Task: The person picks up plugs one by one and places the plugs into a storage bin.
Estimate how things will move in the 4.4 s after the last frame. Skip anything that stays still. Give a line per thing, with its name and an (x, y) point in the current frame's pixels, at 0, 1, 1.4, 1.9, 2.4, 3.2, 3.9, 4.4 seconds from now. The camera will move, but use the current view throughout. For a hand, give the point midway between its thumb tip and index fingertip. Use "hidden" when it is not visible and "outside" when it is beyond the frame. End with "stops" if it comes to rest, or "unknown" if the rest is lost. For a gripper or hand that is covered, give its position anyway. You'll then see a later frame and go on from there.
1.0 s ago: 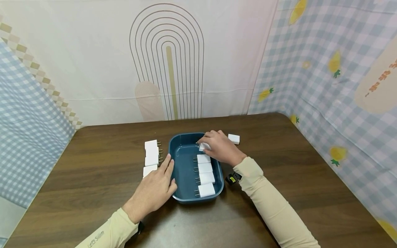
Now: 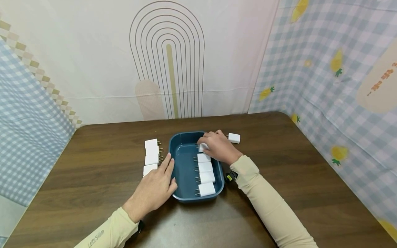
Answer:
right hand: (201, 148) (201, 149) (200, 149) (200, 152) (200, 152) (203, 143) (217, 135) (224, 137)

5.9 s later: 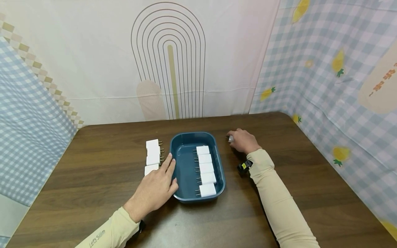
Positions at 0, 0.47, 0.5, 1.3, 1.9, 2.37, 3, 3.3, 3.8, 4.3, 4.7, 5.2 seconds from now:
white plug: (231, 139) (232, 139) (232, 139) (228, 137) (222, 134) (215, 136) (207, 143) (206, 144) (206, 146) (207, 147) stops
right hand: (230, 139) (231, 139) (231, 139) (227, 136) (220, 133) (213, 135) (204, 143) (203, 145) (203, 147) (204, 148) stops

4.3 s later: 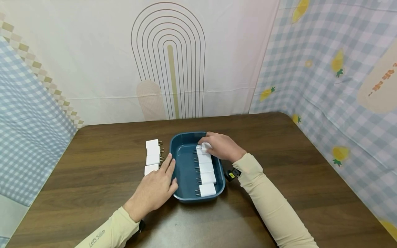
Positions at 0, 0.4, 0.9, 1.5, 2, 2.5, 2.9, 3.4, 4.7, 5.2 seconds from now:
left hand: (177, 169) (177, 169) (177, 169) (177, 169) (177, 169) (177, 169) (177, 169) (177, 169) (159, 186) (158, 192)

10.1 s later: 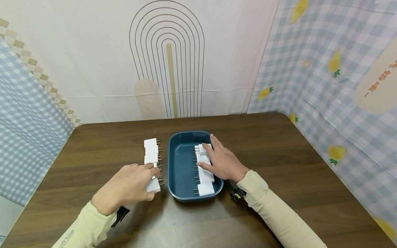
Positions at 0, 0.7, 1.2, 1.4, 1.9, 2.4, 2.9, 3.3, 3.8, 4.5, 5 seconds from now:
white plug: (153, 185) (157, 182) (164, 180) (167, 180) (174, 179) (179, 177) (183, 184) (184, 185) (184, 186) stops
left hand: (157, 185) (161, 182) (169, 181) (171, 180) (178, 179) (185, 176) (190, 184) (190, 185) (188, 187) (189, 189) (190, 190)

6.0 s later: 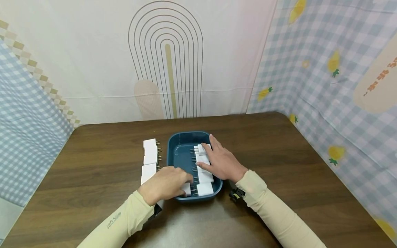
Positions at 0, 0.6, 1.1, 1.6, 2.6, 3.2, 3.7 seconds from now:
left hand: (191, 190) (192, 188) (187, 174) (168, 163) (155, 177) (155, 180) (155, 180)

